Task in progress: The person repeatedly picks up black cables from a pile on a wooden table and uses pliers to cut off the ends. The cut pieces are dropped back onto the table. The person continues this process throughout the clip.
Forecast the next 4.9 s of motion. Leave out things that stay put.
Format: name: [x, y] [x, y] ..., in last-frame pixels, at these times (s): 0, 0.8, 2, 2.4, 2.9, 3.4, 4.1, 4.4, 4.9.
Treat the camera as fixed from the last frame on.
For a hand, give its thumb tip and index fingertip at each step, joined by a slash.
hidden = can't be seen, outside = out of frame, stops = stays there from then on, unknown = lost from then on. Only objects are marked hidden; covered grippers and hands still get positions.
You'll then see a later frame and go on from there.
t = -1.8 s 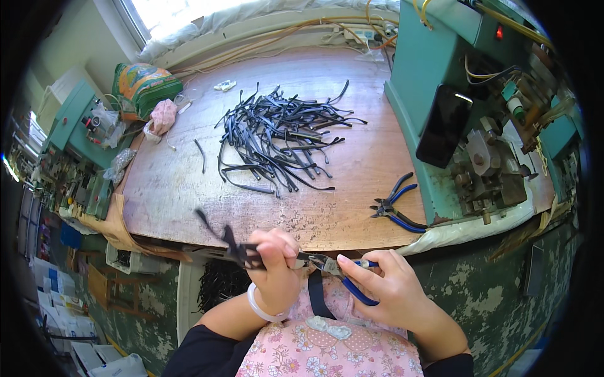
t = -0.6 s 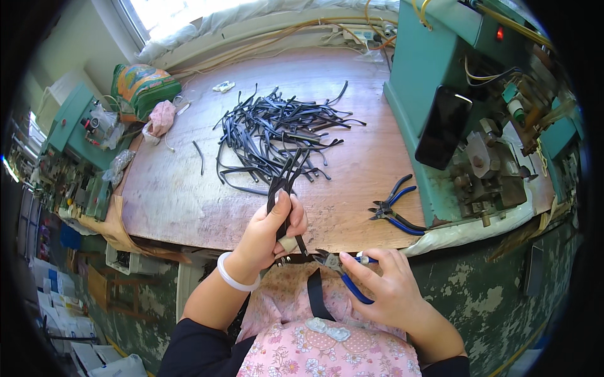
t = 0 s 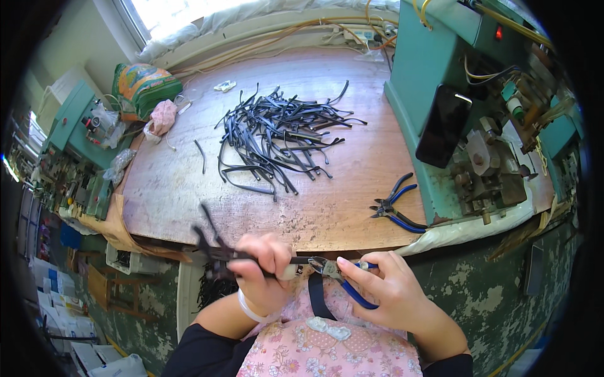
bundle of black cable-like strips: [243, 256] [287, 161] [276, 215] [235, 270] [271, 190] [301, 149] [290, 216] [246, 269] [290, 170]
left hand: [225, 263]/[270, 263] [298, 167]/[298, 157] [274, 200]/[293, 221] [232, 275]/[259, 256] [277, 172]/[286, 169] [307, 155]/[302, 150] [274, 191]/[294, 228] [239, 287]/[280, 270] [305, 170]/[302, 170]

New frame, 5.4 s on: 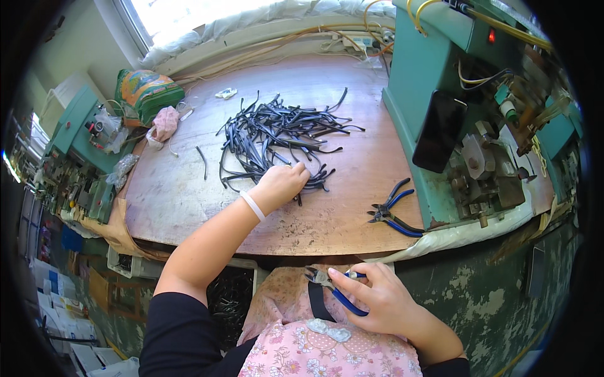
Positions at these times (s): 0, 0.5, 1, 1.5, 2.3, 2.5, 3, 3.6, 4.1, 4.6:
blue-handled cutting pliers: [334, 283] [342, 275] [342, 271] [341, 273] [327, 276] [329, 277] [326, 274] [331, 283] [335, 279] [341, 273]
bundle of black cable-like strips: [300, 181] [271, 183] [256, 190] [267, 185] [275, 215] [276, 218] [234, 272] [286, 173] [289, 166] [280, 202]
left hand: [296, 183]/[299, 179] [291, 173]/[292, 181] [253, 162]/[266, 174] [278, 175]/[280, 182] [267, 197]/[282, 228] [264, 201]/[282, 232] [233, 283]/[264, 266] [293, 178]/[293, 168] [292, 174]/[289, 167] [299, 201]/[305, 195]
right hand: [344, 307]/[332, 273] [352, 303]/[341, 266] [349, 298]/[339, 260] [345, 299]/[339, 261] [341, 298]/[324, 267] [345, 299]/[326, 269] [335, 301]/[320, 266] [340, 307]/[329, 274] [344, 304]/[332, 268] [348, 300]/[339, 263]

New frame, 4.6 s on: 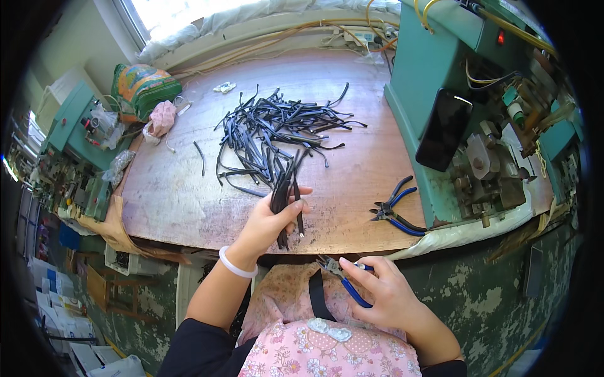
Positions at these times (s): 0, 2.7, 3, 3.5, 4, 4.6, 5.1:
blue-handled cutting pliers: [343, 273] [414, 285] [391, 267] [380, 267] [371, 272] [372, 252] [331, 285]
bundle of black cable-like strips: [281, 200] [154, 333] [77, 298] [300, 140] [280, 171] [258, 213] [271, 230]
right hand: [351, 300]/[342, 264] [393, 328]/[393, 267] [379, 303]/[379, 254] [368, 303]/[366, 264] [363, 308]/[362, 262] [359, 295]/[362, 245] [350, 306]/[331, 278]

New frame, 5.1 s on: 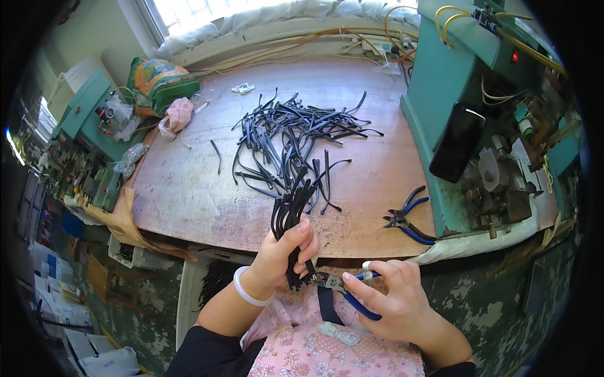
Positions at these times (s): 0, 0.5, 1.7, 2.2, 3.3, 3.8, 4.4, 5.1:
blue-handled cutting pliers: [344, 287] [346, 286] [359, 276] [350, 287] [360, 286] [352, 280] [355, 288] [361, 290]
bundle of black cable-like strips: [291, 231] [255, 276] [295, 192] [303, 225] [319, 168] [303, 222] [266, 278] [314, 186]
left hand: [304, 219]/[299, 245] [268, 271]/[281, 273] [302, 182]/[308, 205] [296, 198]/[310, 234] [325, 174]/[317, 165] [317, 207]/[309, 230] [274, 285]/[289, 279] [312, 185]/[325, 179]
right hand: [361, 309]/[345, 281] [356, 312]/[343, 279] [362, 303]/[360, 266] [362, 308]/[349, 278] [363, 311]/[360, 275] [361, 301]/[352, 272] [365, 312]/[354, 277] [365, 313]/[362, 281]

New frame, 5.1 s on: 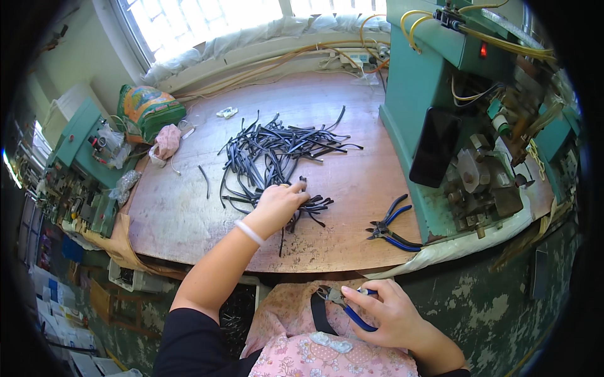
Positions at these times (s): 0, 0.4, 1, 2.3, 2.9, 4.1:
blue-handled cutting pliers: [345, 301] [348, 289] [345, 296] [347, 297] [346, 288] [343, 301]
bundle of black cable-like strips: [297, 205] [281, 213] [260, 266] [299, 204] [276, 227] [261, 260]
left hand: [296, 203]/[308, 197] [290, 203]/[299, 219] [243, 270]/[273, 276] [298, 197]/[306, 195] [283, 200]/[282, 224] [257, 238]/[268, 254]
right hand: [352, 322]/[344, 292] [354, 311]/[345, 280] [357, 319]/[341, 290] [355, 321]/[345, 288] [355, 312]/[345, 280] [352, 322]/[339, 293]

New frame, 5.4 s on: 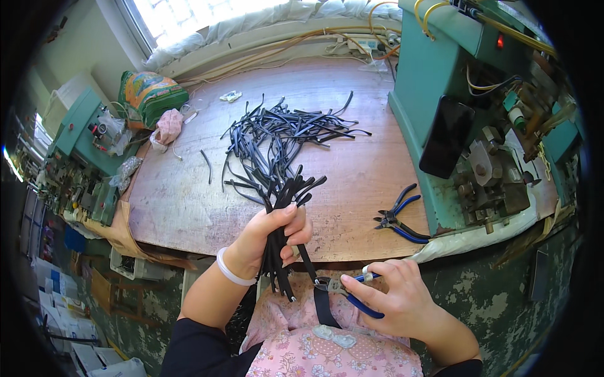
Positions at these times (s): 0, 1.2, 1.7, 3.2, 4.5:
bundle of black cable-like strips: [278, 231] [282, 187] [297, 194] [263, 256] hidden
left hand: [290, 199]/[282, 233] [283, 193]/[282, 183] [316, 199]/[310, 187] [268, 242]/[274, 253] [287, 170]/[292, 158]
right hand: [365, 307]/[346, 282] [352, 318]/[342, 288] [362, 314]/[353, 278] [364, 315]/[350, 281] [352, 315]/[348, 281]

